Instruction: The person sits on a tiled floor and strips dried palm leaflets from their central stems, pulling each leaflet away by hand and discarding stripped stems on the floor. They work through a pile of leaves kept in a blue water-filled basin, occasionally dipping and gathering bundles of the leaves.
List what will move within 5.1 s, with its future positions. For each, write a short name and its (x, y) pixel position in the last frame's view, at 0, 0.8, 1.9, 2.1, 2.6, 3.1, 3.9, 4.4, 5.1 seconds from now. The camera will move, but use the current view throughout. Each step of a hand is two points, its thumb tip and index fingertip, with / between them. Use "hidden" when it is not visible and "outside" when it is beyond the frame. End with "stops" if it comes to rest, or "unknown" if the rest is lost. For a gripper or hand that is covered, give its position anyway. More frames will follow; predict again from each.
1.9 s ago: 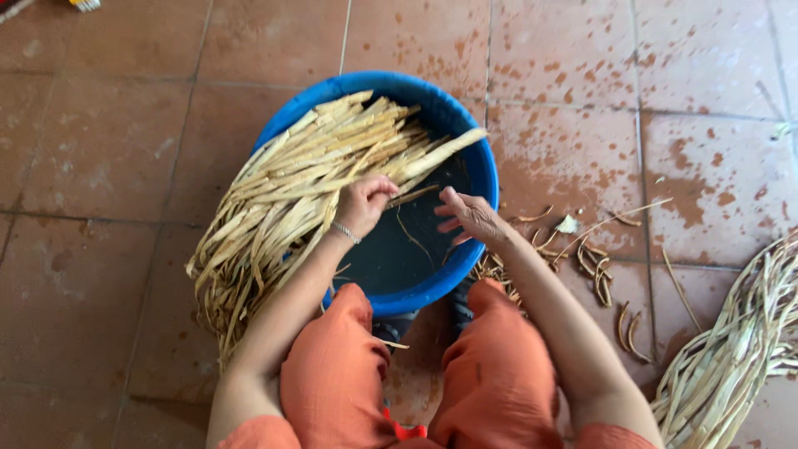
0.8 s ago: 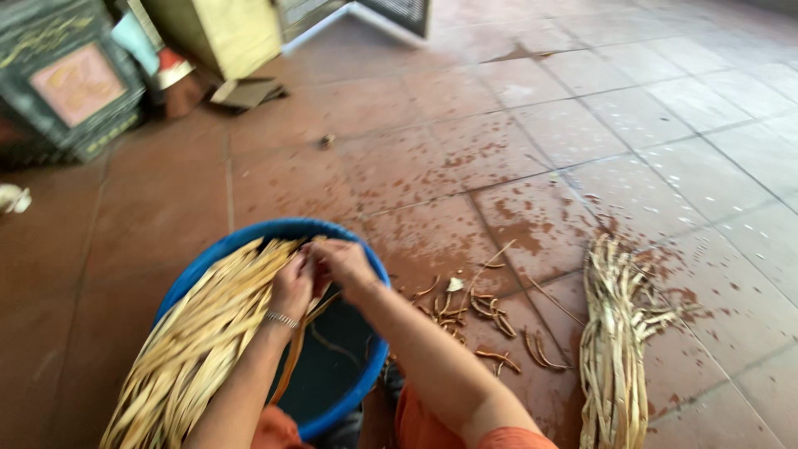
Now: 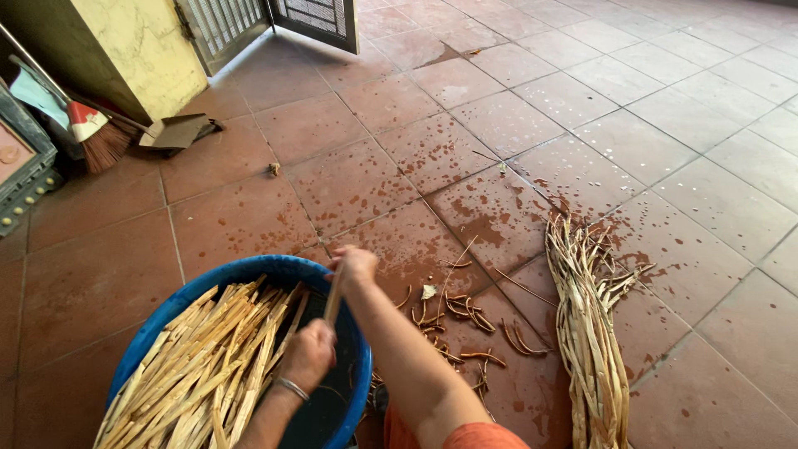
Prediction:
long tan dried leaf strip: (332, 309) (357, 331) (340, 352) (346, 346) (338, 346) stops
long pale dried leaf strip: hidden hidden hidden hidden (250, 330) (238, 294) (256, 314) (241, 325) (243, 323)
left hand: (327, 320)/(330, 336) (283, 387)/(279, 395) (205, 370)/(200, 353) (204, 372)/(205, 366) (247, 333)/(249, 333) (223, 309)/(218, 297) (244, 330)/(254, 338) (224, 333)/(227, 326) (227, 328)/(223, 320)
right hand: (345, 243)/(336, 245) (494, 214)/(483, 215) (336, 261)/(334, 271) (327, 265)/(327, 273) (309, 250)/(303, 253) (309, 252)/(305, 245) (287, 284)/(280, 281) (280, 305)/(280, 299) (275, 316)/(272, 311)

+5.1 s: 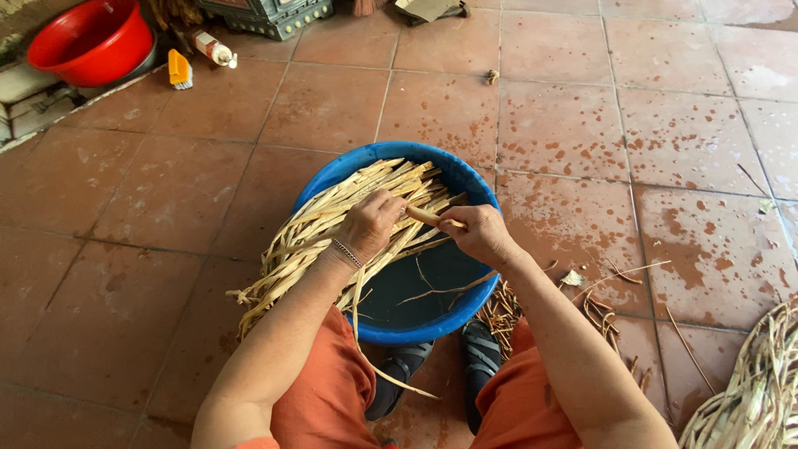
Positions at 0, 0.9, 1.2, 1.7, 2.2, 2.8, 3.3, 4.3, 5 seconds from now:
long tan dried leaf strip: (476, 282) (468, 285) (472, 285) (451, 266) (444, 264) (490, 225) (522, 265) (590, 229) (564, 242)
long pale dried leaf strip: (415, 213) (428, 221) (423, 213) (435, 203) (451, 201) (476, 234) (484, 277) (611, 227) (568, 268)
bundle of yellowish dried leaves: (328, 227) (328, 227) (328, 227) (328, 227) (328, 227) (328, 227) (328, 227) (355, 242) (329, 234)
left hand: (403, 210)/(403, 202) (436, 229)/(435, 212) (425, 211)/(427, 206) (436, 215)/(437, 192) (460, 195)/(462, 216) (473, 241)/(468, 246) (448, 283)/(440, 289) (401, 338)/(385, 276) (326, 290)/(290, 236)
right hand: (441, 225)/(441, 218) (439, 217)/(433, 210) (433, 215)/(429, 207) (467, 165)/(458, 163) (471, 177)/(452, 186) (547, 159)/(539, 167) (667, 198)/(666, 212) (763, 211)/(743, 236) (680, 191)/(666, 210)

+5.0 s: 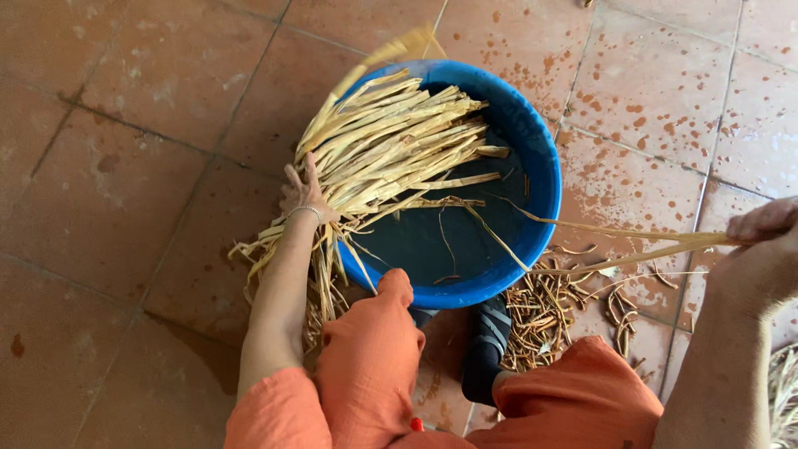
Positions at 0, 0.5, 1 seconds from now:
long pale dried leaf strip: (617, 262) (612, 262) (598, 257)
bundle of yellowish dried leaves: (355, 162) (321, 98) hidden
left hand: (339, 220)/(307, 151) (343, 80)/(374, 61) unknown
right hand: outside/(771, 231) (797, 200)/(756, 200) (761, 180)/(719, 191)

